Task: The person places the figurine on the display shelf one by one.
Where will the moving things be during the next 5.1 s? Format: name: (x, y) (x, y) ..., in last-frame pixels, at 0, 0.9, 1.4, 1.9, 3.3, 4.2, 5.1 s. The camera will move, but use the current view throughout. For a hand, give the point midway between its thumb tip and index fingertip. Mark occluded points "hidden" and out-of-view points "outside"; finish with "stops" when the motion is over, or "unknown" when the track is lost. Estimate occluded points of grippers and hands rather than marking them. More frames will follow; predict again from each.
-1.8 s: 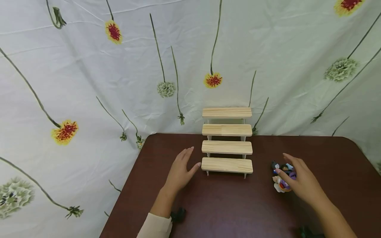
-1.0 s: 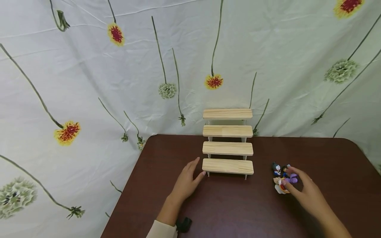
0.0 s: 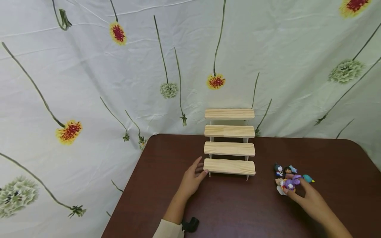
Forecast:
purple bunny figurine with orange and white base: (288, 185) (288, 186) (286, 186) (284, 184) (274, 177) (262, 175) (253, 171)
right hand: (276, 181) (276, 183) (275, 184) (274, 182) (263, 174) (250, 172) (241, 168)

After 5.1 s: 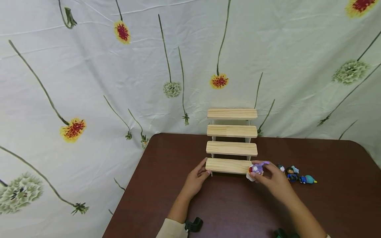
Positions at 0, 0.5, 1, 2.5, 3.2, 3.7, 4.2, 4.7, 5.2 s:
purple bunny figurine with orange and white base: (256, 171) (252, 168) (248, 166) (231, 161) (225, 160) stops
right hand: (243, 168) (241, 166) (237, 163) (219, 160) (214, 159) (213, 158) (214, 158) (217, 159) (223, 159)

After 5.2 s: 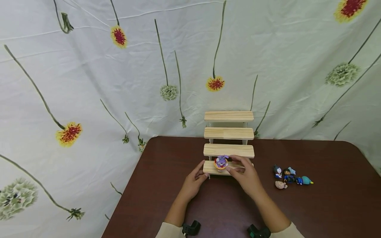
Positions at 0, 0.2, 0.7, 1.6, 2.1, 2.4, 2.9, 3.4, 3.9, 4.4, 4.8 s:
right hand: (221, 161) (223, 162) (232, 161) (248, 165) (259, 167) (266, 170) (271, 175) (273, 179) (274, 179) (273, 180) (271, 182)

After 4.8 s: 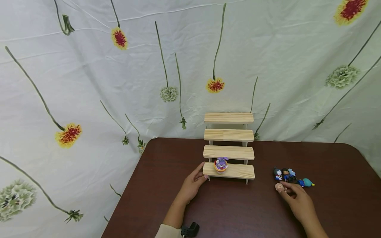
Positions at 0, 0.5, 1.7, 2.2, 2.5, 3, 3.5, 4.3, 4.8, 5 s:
small beige figurine: (280, 188) (280, 188) (280, 185) (277, 183) (274, 182) (270, 180) (262, 176) (251, 173) (245, 172) (243, 172)
right hand: (271, 184) (272, 184) (270, 180) (267, 179) (265, 178) (261, 177) (252, 173) (241, 171) (236, 171) (233, 170)

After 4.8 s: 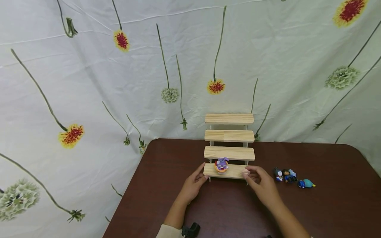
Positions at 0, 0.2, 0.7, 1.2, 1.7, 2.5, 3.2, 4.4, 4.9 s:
small beige figurine: (246, 173) (243, 172) (239, 171) (238, 171) stops
right hand: (236, 171) (233, 170) (229, 169) (228, 169) (227, 169) (228, 169) (228, 167) (241, 165) (248, 164)

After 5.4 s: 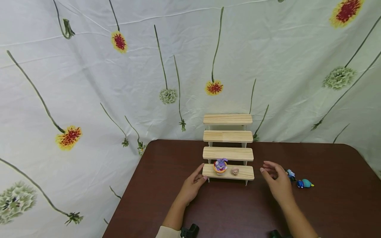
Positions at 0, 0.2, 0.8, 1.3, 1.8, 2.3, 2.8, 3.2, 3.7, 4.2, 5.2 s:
right hand: (255, 164) (257, 165) (265, 166) (269, 168) (269, 168) (269, 170) (269, 171) (267, 171) (266, 171) (268, 170) (270, 169)

